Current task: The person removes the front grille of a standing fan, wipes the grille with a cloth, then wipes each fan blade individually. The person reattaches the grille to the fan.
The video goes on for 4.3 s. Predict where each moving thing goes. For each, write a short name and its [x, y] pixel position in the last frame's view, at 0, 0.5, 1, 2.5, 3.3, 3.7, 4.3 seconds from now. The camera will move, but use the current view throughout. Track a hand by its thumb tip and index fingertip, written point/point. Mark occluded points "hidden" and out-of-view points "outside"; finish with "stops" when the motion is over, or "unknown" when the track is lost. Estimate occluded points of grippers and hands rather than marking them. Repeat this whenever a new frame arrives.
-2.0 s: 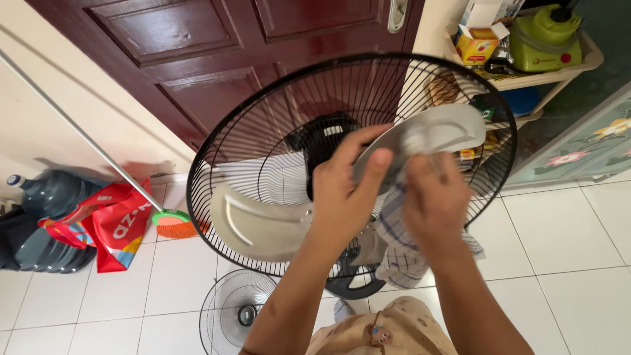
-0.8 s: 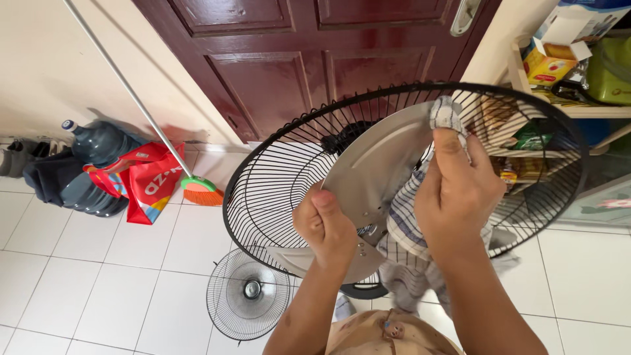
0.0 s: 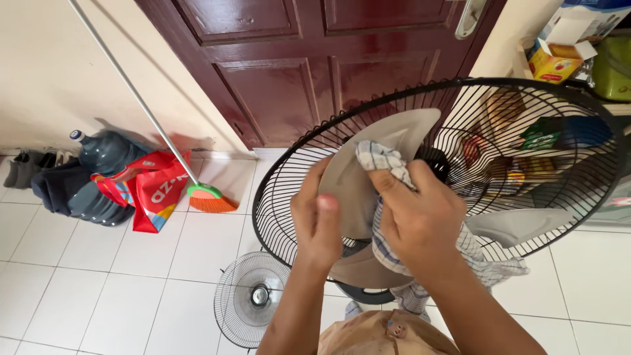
white and blue checked cloth: [392, 222] [402, 218] [414, 212] [400, 226] [431, 231] [427, 248] [425, 263]
left hand: [328, 196]/[338, 175] [333, 193]/[341, 179] [332, 186]/[343, 202] [327, 186]/[341, 201] [365, 183]/[359, 179] [361, 182]/[359, 181] [369, 180]/[362, 177]
right hand: [391, 193]/[376, 164] [421, 164]/[415, 132] [453, 157]/[461, 141] [423, 174]/[405, 151] [429, 142]/[432, 132] [410, 177]/[416, 173] [420, 202]/[428, 191]

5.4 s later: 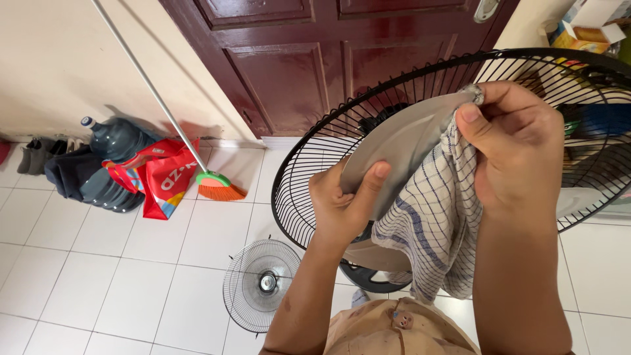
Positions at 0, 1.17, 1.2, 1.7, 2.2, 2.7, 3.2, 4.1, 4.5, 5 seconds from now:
white and blue checked cloth: [436, 212] [407, 235] [403, 241] [412, 230] [403, 249] [417, 244] [401, 252] [416, 245] [527, 271] [481, 222]
silver three-blade fan rotor: [409, 212] [401, 214] [401, 214] [398, 210] [418, 201] [423, 203] [436, 202] [426, 185] [414, 179] [392, 182]
black standing fan with rear grille: [442, 160] [438, 162] [438, 162] [435, 159] [441, 151] [448, 151] [453, 152] [435, 137] [422, 128] [395, 131]
left hand: [384, 166]/[380, 161] [329, 187]/[375, 142] [331, 188]/[374, 141] [312, 193]/[375, 133] [316, 183]/[372, 110] [377, 158]/[379, 144] [355, 167]/[353, 126] [402, 191]/[399, 191] [398, 209]/[388, 210] [437, 169]/[436, 153]
right hand: [464, 110]/[471, 97] [417, 167]/[410, 147] [401, 177]/[397, 160] [402, 160]/[400, 149] [372, 210]/[373, 206] [419, 195]/[416, 190] [429, 247]/[425, 238] [456, 250]/[437, 235] [623, 272]/outside [494, 200]/[494, 177]

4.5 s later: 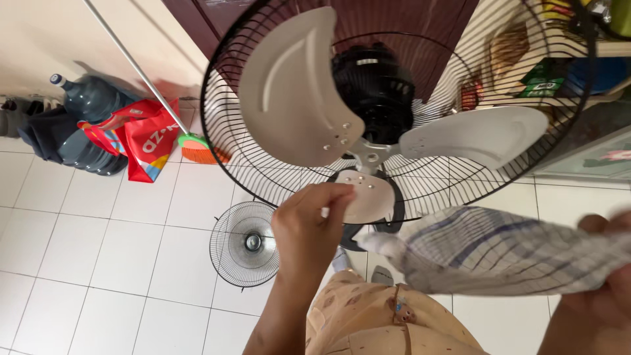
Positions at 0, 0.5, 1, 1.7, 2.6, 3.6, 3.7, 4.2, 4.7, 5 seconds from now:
white and blue checked cloth: [493, 251] [441, 204] [420, 202] [435, 206] [448, 200] [432, 198] [419, 194] [378, 234] stops
silver three-blade fan rotor: [371, 157] [346, 161] [340, 160] [343, 157] [348, 162] [339, 169] [338, 168] [343, 172] [355, 156] [348, 131]
black standing fan with rear grille: [380, 99] [348, 102] [337, 103] [341, 101] [345, 102] [344, 105] [344, 104] [348, 109] [358, 108] [373, 168]
left hand: [352, 190]/[342, 191] [393, 147]/[391, 129] [384, 140]/[381, 140] [392, 136]/[387, 134] [376, 91]/[373, 89] [338, 93]/[344, 93] [336, 93]/[343, 93] [336, 94]/[341, 87] [328, 126]/[299, 102] [321, 168]/[312, 161]
right hand: [589, 255]/[602, 224] [455, 180]/[455, 156] [419, 128]/[412, 125] [494, 137]/[500, 149] [501, 89]/[506, 100] [501, 141]/[491, 130] [492, 132]/[487, 112] [432, 155]/[418, 155] [441, 154]/[439, 149] [456, 177]/[461, 174]

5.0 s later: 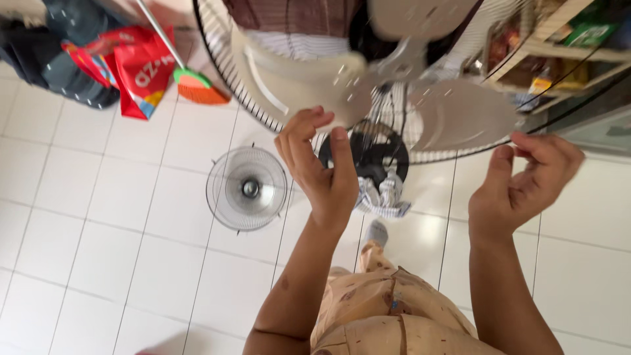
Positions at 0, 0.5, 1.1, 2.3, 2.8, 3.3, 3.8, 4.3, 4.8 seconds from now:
white and blue checked cloth: [383, 195] [383, 195] [383, 195] [413, 276] [398, 177] [345, 213] [350, 214] [368, 221] [377, 226]
silver three-blade fan rotor: [399, 69] [399, 69] [399, 69] [399, 69] [342, 152] [341, 162] [335, 171] [326, 175] [292, 203]
black standing fan with rear grille: [394, 39] [394, 39] [394, 39] [394, 39] [328, 97] [341, 105] [341, 109] [339, 113] [305, 139]
left hand: [339, 129]/[329, 118] [338, 234]/[339, 224] [327, 236]/[331, 228] [380, 257]/[351, 250] [281, 161]/[279, 137] [286, 157]/[296, 156] [281, 165]/[293, 163] [275, 166]/[292, 163] [267, 213]/[228, 200]
right hand: [503, 146]/[511, 144] [395, 224]/[393, 213] [377, 222]/[377, 211] [425, 273]/[417, 272] [346, 196]/[353, 201] [317, 197]/[331, 214] [320, 185]/[338, 208] [356, 210]/[345, 215] [366, 241]/[367, 236]

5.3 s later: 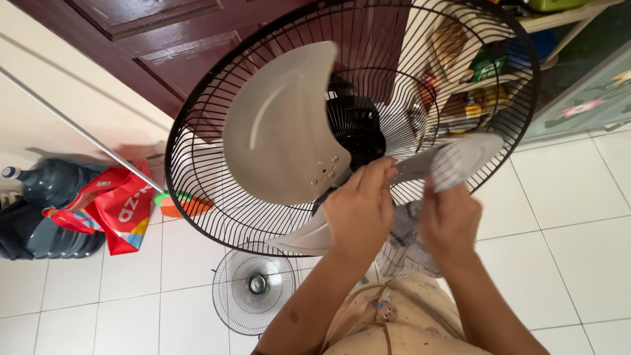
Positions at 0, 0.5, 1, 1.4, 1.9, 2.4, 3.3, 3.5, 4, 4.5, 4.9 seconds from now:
white and blue checked cloth: [412, 222] [411, 216] [413, 226] [419, 223] [431, 202] [420, 202] [457, 174] [436, 178] [434, 210] [440, 205] [433, 209]
silver three-blade fan rotor: [353, 185] [357, 175] [354, 184] [356, 192] [358, 197] [355, 197] [362, 190] [363, 193] [359, 196] [354, 198] [351, 193]
black standing fan with rear grille: [353, 128] [344, 124] [346, 127] [342, 131] [340, 140] [336, 138] [351, 135] [353, 137] [352, 137] [345, 138] [343, 139]
left hand: [390, 170]/[391, 164] [374, 160]/[376, 157] [369, 164]/[370, 164] [362, 167]/[352, 156] [340, 164]/[343, 161] [334, 166]/[336, 163] [331, 163]/[334, 164] [330, 165]/[335, 168] [329, 167]/[331, 172] [331, 166]/[333, 162] [320, 165]/[324, 172]
right hand: [425, 181]/[426, 172] [417, 161]/[415, 146] [423, 158]/[418, 145] [421, 143]/[421, 131] [404, 128]/[404, 100] [417, 103]/[420, 96] [494, 81]/[469, 88] [462, 84]/[439, 105] [397, 152]/[400, 168] [440, 164]/[437, 167] [364, 206]/[355, 196]

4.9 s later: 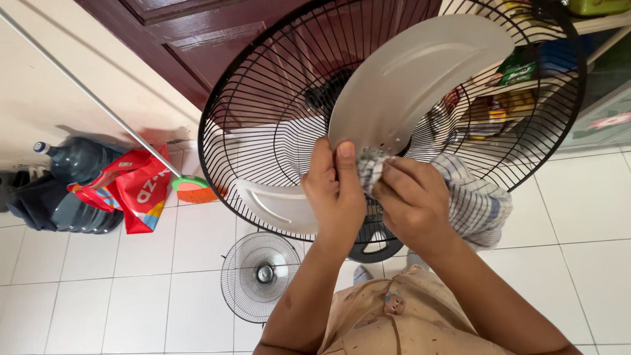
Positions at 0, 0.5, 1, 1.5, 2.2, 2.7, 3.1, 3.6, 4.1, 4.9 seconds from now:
white and blue checked cloth: [461, 197] [457, 179] [477, 180] [454, 194] [475, 186] [465, 195] [470, 208] [490, 213] [515, 194] [482, 217]
silver three-blade fan rotor: [378, 176] [379, 179] [389, 178] [399, 164] [404, 165] [403, 168] [414, 175] [453, 155] [495, 127] [427, 147]
black standing fan with rear grille: [373, 120] [369, 121] [382, 113] [383, 107] [393, 110] [392, 113] [405, 120] [439, 100] [477, 75] [432, 92]
left hand: [347, 145]/[350, 153] [357, 147]/[356, 137] [415, 137]/[370, 113] [438, 133]/[412, 110] [430, 131]/[423, 109] [441, 138]/[436, 114] [460, 151]/[460, 130] [524, 141]/[520, 136] [559, 118]/[546, 100] [474, 199]/[465, 206]
right hand: [388, 190]/[381, 180] [462, 147]/[460, 124] [533, 94]/[490, 75] [486, 110]/[460, 109] [532, 103]/[488, 105] [473, 113]/[439, 124] [507, 132]/[473, 133] [515, 151]/[486, 152] [528, 143]/[492, 150] [495, 203]/[466, 211]

